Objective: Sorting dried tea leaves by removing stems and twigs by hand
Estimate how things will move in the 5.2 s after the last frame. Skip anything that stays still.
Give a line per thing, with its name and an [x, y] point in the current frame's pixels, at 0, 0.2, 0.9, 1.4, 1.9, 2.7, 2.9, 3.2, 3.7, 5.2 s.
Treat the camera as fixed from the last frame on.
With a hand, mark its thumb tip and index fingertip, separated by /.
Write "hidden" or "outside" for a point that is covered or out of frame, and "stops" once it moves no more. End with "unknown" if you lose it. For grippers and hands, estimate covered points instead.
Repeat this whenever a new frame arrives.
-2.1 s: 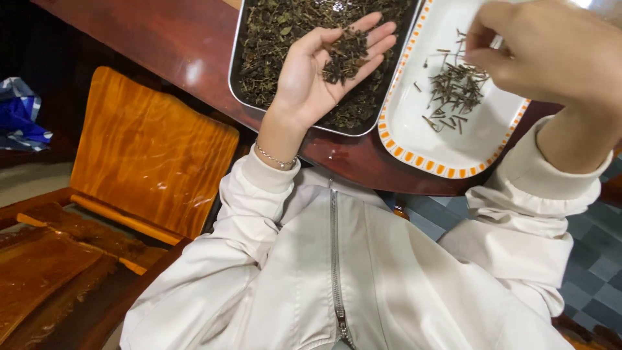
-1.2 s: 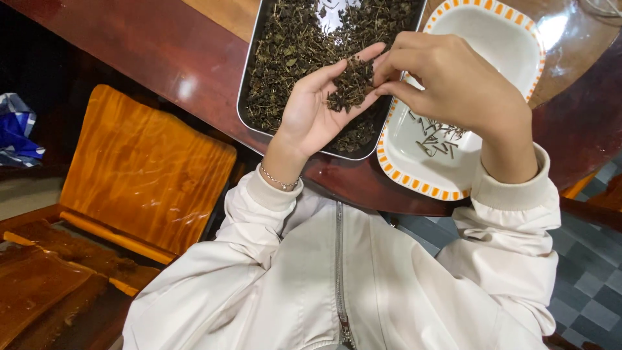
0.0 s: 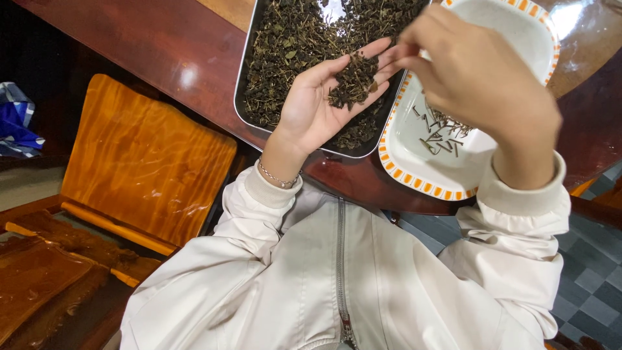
handful of dried tea leaves: [354, 81] [354, 82] [358, 93] [357, 94] [352, 87] [342, 89] [339, 87] [338, 87] [338, 88] [349, 99]
left hand: [347, 59]/[383, 43] [349, 59]/[387, 42] [354, 66]/[374, 64] [352, 64]/[372, 67] [345, 63]/[382, 51] [342, 58]/[367, 48] [334, 58]/[362, 45] [334, 62]/[361, 44] [333, 63]/[360, 45] [346, 63]/[355, 76]
right hand: [414, 62]/[414, 57] [474, 75]/[474, 70] [376, 73]/[363, 59] [377, 73]/[376, 72] [408, 62]/[405, 61] [459, 80]/[468, 77] [449, 115]/[439, 113] [416, 139]/[438, 129] [433, 128]/[434, 131] [361, 95]/[368, 88]

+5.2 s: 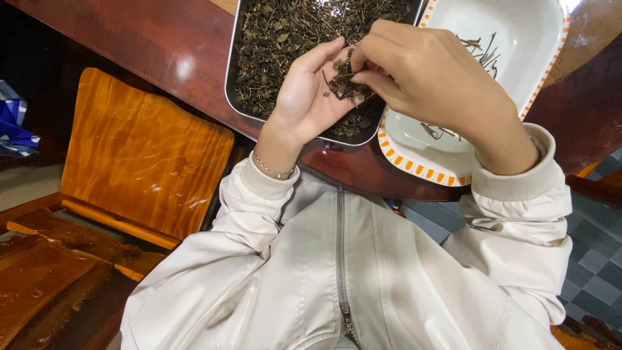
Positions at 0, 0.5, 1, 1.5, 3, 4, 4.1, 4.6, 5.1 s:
handful of dried tea leaves: [346, 81] [350, 93] [353, 97] [355, 87] [366, 72] [361, 64] [359, 65] [350, 65] [342, 67]
left hand: [342, 42]/[352, 56] [338, 32]/[382, 57] [341, 32]/[354, 76] [338, 33]/[367, 60] [350, 30]/[402, 39] [345, 23]/[397, 25] [341, 25]/[392, 26] [335, 26]/[379, 30] [332, 24]/[377, 30]
right hand: [358, 76]/[365, 68] [351, 81]/[333, 71] [353, 81]/[355, 82] [352, 64]/[358, 64] unknown

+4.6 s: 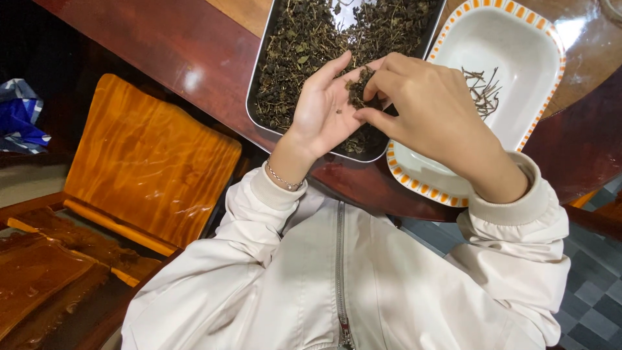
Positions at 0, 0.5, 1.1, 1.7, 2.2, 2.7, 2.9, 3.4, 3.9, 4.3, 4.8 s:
left hand: [350, 55]/[389, 61] [347, 53]/[388, 61] [349, 53]/[388, 58] [372, 73]/[391, 55] [369, 69]/[388, 48] [348, 54]/[390, 51] [347, 52]/[391, 51] [354, 56]/[399, 57] [352, 58]/[392, 59] [366, 72]/[396, 55] [380, 103]/[395, 56]
right hand: [361, 114]/[373, 101] [360, 107]/[367, 98] [383, 86]/[380, 84] [396, 74]/[377, 72] [427, 66]/[420, 64] [472, 75]/[463, 68] [479, 94]/[482, 90] [382, 105]/[389, 93] [398, 88]/[395, 88] [434, 85]/[433, 79] [420, 90]/[406, 78]

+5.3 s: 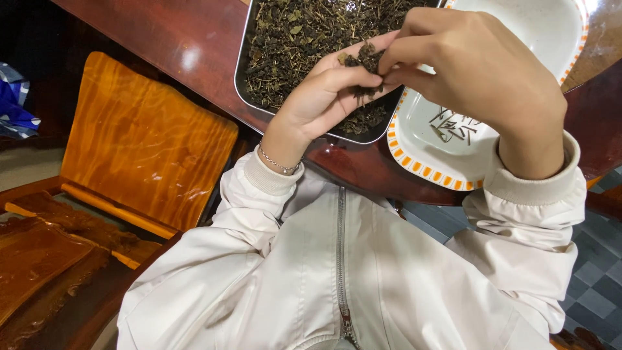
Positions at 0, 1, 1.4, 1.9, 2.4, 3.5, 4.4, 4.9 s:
left hand: [380, 81]/[397, 34] [364, 49]/[402, 35] [363, 48]/[406, 33] [362, 43]/[403, 32] [359, 44]/[404, 34] [362, 47]/[405, 36] stops
right hand: [395, 75]/[388, 72] [411, 60]/[403, 62] [471, 52]/[461, 50] [380, 109]/[389, 103] [370, 83]/[377, 91] [383, 98]/[384, 89] [499, 64]/[490, 53] [381, 105]/[381, 95]

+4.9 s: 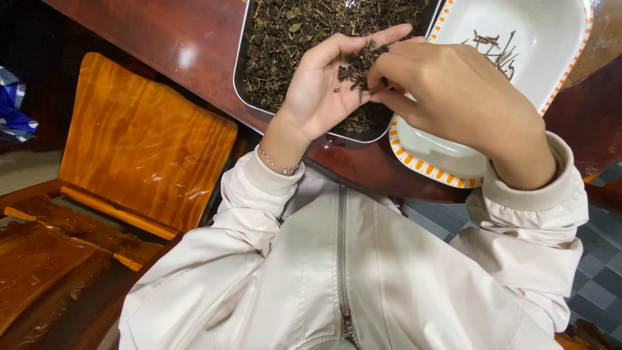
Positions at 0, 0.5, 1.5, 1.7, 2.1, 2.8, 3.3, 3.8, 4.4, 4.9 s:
handful of dried tea leaves: [360, 66] [358, 65] [365, 69] [365, 68] [371, 69] [370, 71] [373, 70] [369, 78] [373, 71] [373, 72]
left hand: [361, 41]/[407, 29] [361, 41]/[408, 28] [360, 41]/[407, 27] [361, 41]/[408, 27] [364, 75]/[406, 30] [362, 73]/[402, 38] [363, 70]/[413, 35] [366, 75]/[397, 49] [364, 73]/[409, 39] [358, 84]/[411, 42]
right hand: [380, 100]/[380, 90] [381, 93]/[386, 89] [449, 68]/[476, 60] [504, 62]/[535, 70] [413, 63]/[426, 51] [409, 49]/[404, 47] [460, 45]/[476, 47] [390, 66]/[391, 59] [422, 49]/[423, 52] [411, 57]/[396, 44]

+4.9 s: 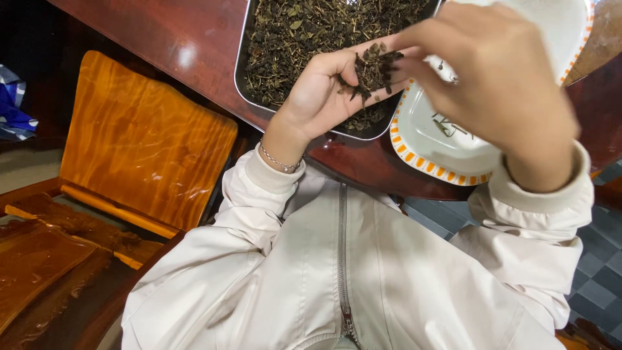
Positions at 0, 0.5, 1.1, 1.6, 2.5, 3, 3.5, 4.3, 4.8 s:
handful of dried tea leaves: [374, 70] [369, 73] [368, 73] [367, 74] [374, 70] [367, 85] [366, 83] [366, 82] [374, 76]
left hand: [360, 82]/[413, 41] [357, 83]/[398, 40] [357, 81]/[395, 46] [358, 83]/[394, 49] [358, 82]/[415, 36] [362, 26]/[385, 55] [364, 26]/[384, 56] [366, 29]/[390, 54] [366, 36]/[414, 43]
right hand: [412, 56]/[398, 43] [389, 50]/[380, 46] [388, 52]/[385, 49] [396, 51]/[385, 53] [476, 52]/[471, 33] [367, 57]/[365, 47] [365, 57]/[375, 52] [376, 59]/[375, 61] [408, 48]/[402, 48]

